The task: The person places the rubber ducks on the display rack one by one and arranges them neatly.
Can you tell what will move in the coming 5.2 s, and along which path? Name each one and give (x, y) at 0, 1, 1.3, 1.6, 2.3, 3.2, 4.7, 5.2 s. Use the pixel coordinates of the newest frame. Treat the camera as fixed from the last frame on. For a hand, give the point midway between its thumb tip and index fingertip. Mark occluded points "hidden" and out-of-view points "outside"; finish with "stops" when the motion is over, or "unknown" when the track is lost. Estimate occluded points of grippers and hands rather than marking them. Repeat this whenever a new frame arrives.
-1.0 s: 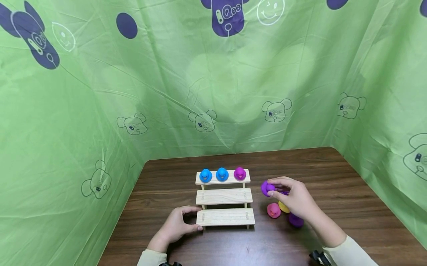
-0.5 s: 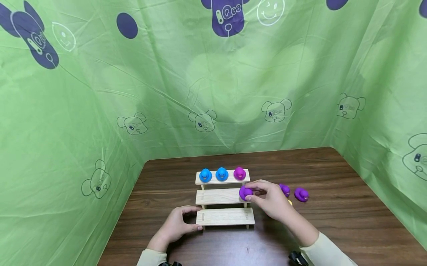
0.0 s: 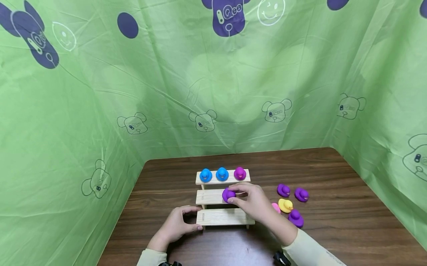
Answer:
purple rubber duck: (229, 196) (207, 196) stops
right hand: (227, 196) (202, 197) (201, 196) (201, 196) (200, 196) (203, 196) (224, 195) (244, 188)

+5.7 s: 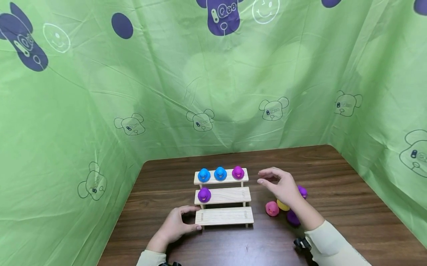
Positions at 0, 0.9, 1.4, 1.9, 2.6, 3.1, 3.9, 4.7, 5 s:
purple rubber duck: (281, 188) (281, 188) (281, 188) (281, 187) (281, 188) (280, 188) (277, 184) (260, 188) (253, 192)
right hand: (259, 178) (274, 177) (276, 183) (278, 186) (280, 190) (280, 190) (276, 185) (260, 190) (253, 193)

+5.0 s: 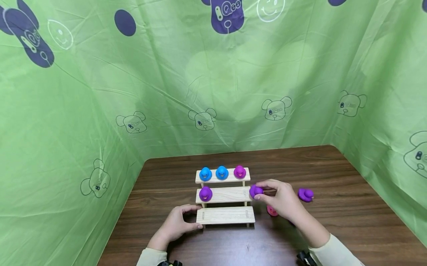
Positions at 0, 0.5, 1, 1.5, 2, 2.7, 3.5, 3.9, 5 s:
purple rubber duck: (256, 192) (243, 194) (231, 194) (225, 194) stops
right hand: (255, 193) (241, 196) (228, 196) (221, 196) (219, 195) (218, 196) (218, 196) (219, 195) (241, 194)

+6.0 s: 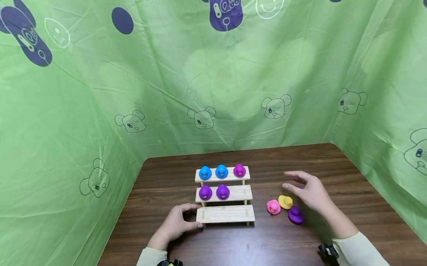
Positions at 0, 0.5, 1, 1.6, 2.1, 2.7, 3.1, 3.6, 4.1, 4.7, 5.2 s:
purple rubber duck: (302, 188) (302, 188) (306, 192) (305, 192) (305, 192) (306, 192) (304, 189) (292, 186) (278, 186) (263, 189) (251, 191)
right hand: (284, 181) (297, 182) (301, 190) (305, 193) (306, 194) (306, 194) (304, 191) (292, 188) (278, 189) (262, 191) (250, 193)

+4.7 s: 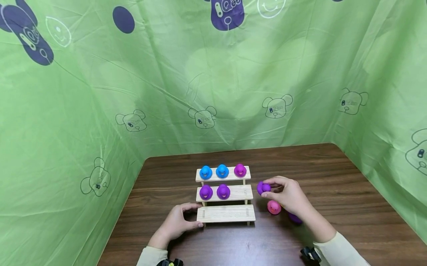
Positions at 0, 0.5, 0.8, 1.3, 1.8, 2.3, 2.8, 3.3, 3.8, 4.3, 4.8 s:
purple rubber duck: (264, 188) (252, 190) (248, 190) (243, 190) stops
right hand: (263, 191) (251, 193) (246, 192) (240, 193) (238, 193) (239, 194) (239, 194) (251, 192) (275, 188) (286, 195) (287, 200)

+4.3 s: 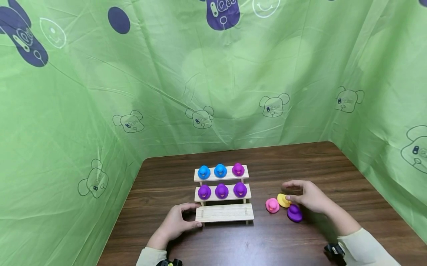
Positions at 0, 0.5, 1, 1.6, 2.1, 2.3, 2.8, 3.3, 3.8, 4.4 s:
yellow rubber duck: (284, 200) (284, 200) (284, 200) (284, 199) (286, 193) (285, 191) (273, 194) (260, 201) (242, 216) (223, 220)
right hand: (284, 193) (285, 198) (285, 200) (285, 198) (286, 192) (285, 190) (275, 194) (261, 202) (242, 216) (221, 219)

